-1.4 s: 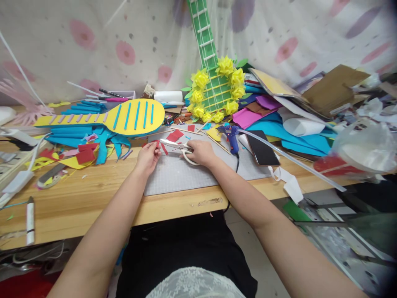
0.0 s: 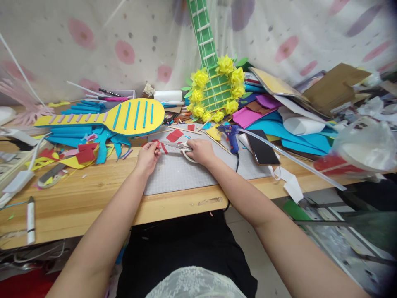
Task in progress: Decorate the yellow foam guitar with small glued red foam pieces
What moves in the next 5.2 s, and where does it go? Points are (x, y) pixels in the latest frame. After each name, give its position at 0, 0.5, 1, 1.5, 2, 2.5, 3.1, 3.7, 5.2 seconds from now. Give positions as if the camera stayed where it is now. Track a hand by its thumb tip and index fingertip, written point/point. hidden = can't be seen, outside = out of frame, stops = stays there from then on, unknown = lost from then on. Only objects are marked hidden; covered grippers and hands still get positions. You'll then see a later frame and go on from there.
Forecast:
white-handled scissors: (181, 147) (185, 143) (193, 137) (197, 140) (201, 140) (195, 145) stops
left hand: (159, 143)/(157, 144) (159, 140)/(159, 142) (150, 140)/(150, 139) (157, 143)/(157, 143) (110, 133)/(111, 139) (108, 134)/(107, 134) (117, 133)/(116, 136) (132, 139)/(130, 134) (162, 144)/(160, 146)
right hand: (184, 151)/(189, 149) (184, 146)/(191, 145) (191, 140)/(197, 144) (201, 144)/(204, 142) (207, 146)/(206, 143) (201, 147)/(199, 144) (199, 150)/(200, 146) (180, 126)/(178, 128) (171, 142)/(173, 140)

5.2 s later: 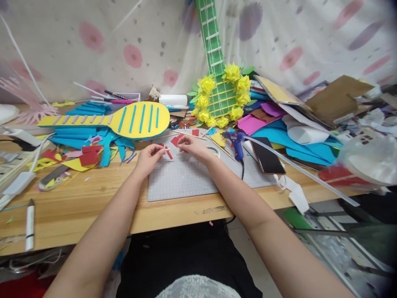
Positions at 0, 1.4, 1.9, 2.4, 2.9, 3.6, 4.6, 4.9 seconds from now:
white-handled scissors: (208, 151) (199, 152) (191, 141) (181, 155) (181, 157) (183, 156) stops
right hand: (177, 148)/(178, 145) (205, 158)/(205, 152) (189, 148)/(195, 139) (178, 164)/(186, 157) (177, 165)/(187, 159) (178, 164)/(187, 161) stops

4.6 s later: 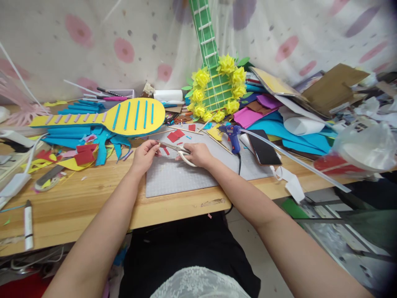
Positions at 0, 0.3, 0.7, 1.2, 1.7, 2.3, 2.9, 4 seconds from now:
white-handled scissors: (179, 151) (180, 150) (193, 140) (199, 141) (202, 144) stops
small red foam square: (192, 127) (192, 127) (192, 127) (192, 127) (192, 127) (190, 128) (189, 129) (171, 145)
short wooden stick: (159, 145) (159, 144) (152, 142) (145, 142) hidden hidden hidden (166, 145)
left hand: (161, 145)/(160, 147) (160, 144)/(161, 144) (153, 140)/(153, 139) (144, 137)/(143, 138) (121, 134)/(120, 137) (125, 133)/(127, 139) (143, 136)/(144, 137) (164, 137)/(161, 139)
right hand: (176, 158)/(185, 156) (177, 158)/(185, 154) (192, 144)/(199, 144) (203, 146)/(206, 138) (177, 141)/(177, 141) (184, 126)/(181, 126) (193, 126)/(189, 124) (216, 149)/(215, 150)

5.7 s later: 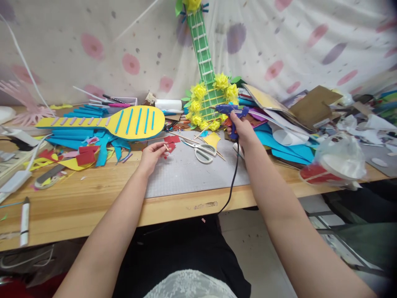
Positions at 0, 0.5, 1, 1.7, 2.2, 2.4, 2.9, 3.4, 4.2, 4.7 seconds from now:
blue hot glue gun: (231, 113) (190, 137) (187, 142) (186, 142) (187, 140) (188, 140) (187, 142) (186, 144) (226, 138) (227, 141)
short wooden stick: (166, 148) (163, 146) (163, 146) (163, 146) (164, 146) (164, 146) (163, 146) (164, 146) (159, 147) (157, 146)
left hand: (168, 147)/(167, 144) (164, 144)/(162, 143) (163, 143)/(163, 144) (164, 144)/(164, 143) (165, 144)/(165, 145) (166, 145)/(165, 145) (165, 144)/(164, 144) (164, 144)/(163, 144) (162, 142)/(160, 143) (161, 140)/(158, 140)
right hand: (232, 109)/(228, 118) (188, 138)/(191, 148) (183, 145)/(189, 154) (183, 145)/(190, 154) (184, 143)/(191, 152) (184, 142)/(190, 150) (183, 145)/(190, 153) (183, 148)/(189, 154) (219, 141)/(224, 143) (199, 151)/(207, 152)

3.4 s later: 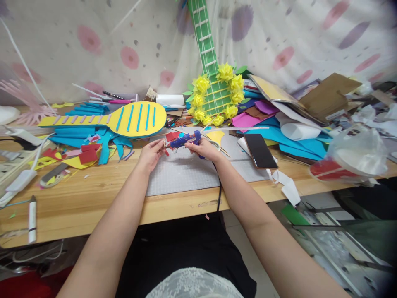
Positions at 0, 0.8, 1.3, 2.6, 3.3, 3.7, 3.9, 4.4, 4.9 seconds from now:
blue hot glue gun: (187, 141) (230, 134) (231, 137) stops
short wooden stick: (165, 143) (161, 144) (158, 143) (165, 142) (185, 137) (183, 141) (182, 141) (176, 146) (174, 147)
left hand: (165, 141)/(164, 140) (163, 139)/(161, 140) (162, 137)/(159, 137) (166, 141)/(167, 142) (173, 146)/(170, 140) (173, 147)/(172, 146) (174, 144)/(170, 143) (172, 142)/(172, 141) (173, 143)/(175, 145)
right hand: (185, 144)/(192, 151) (223, 136)/(227, 138) (201, 148)/(210, 149) (163, 146)/(166, 140) (186, 138)/(188, 139) (181, 144)/(183, 141) (180, 142)/(182, 141) (175, 144)/(176, 147) (173, 144)/(176, 149)

